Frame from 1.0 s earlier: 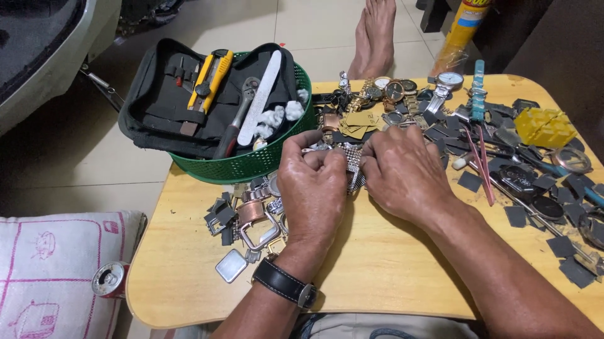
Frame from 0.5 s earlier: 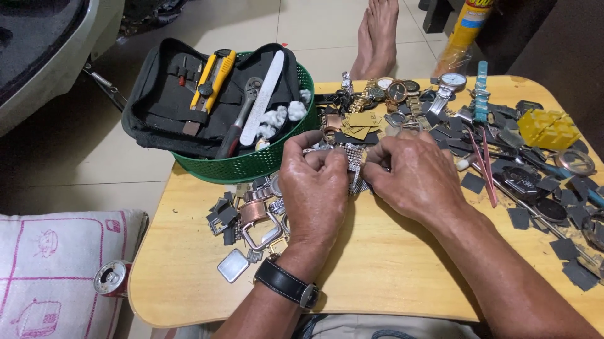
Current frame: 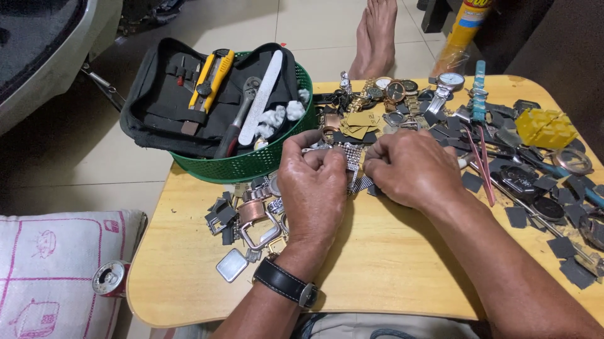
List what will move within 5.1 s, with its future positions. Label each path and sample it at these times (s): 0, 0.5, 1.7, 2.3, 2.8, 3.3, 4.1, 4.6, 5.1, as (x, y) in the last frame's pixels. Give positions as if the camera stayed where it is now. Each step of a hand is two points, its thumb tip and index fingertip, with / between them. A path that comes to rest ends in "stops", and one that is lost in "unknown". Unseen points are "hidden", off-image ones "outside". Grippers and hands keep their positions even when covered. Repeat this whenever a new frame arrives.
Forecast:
left hand: (330, 154)/(313, 134) (333, 153)/(317, 132) (342, 156)/(329, 133) (339, 156)/(325, 133) stops
right hand: (375, 169)/(374, 172) (386, 150)/(382, 136) (374, 155)/(373, 140) (382, 162)/(388, 145) (384, 168)/(390, 144) (382, 168)/(389, 146) (383, 164)/(391, 147) (378, 165)/(388, 152) (382, 164)/(396, 147)

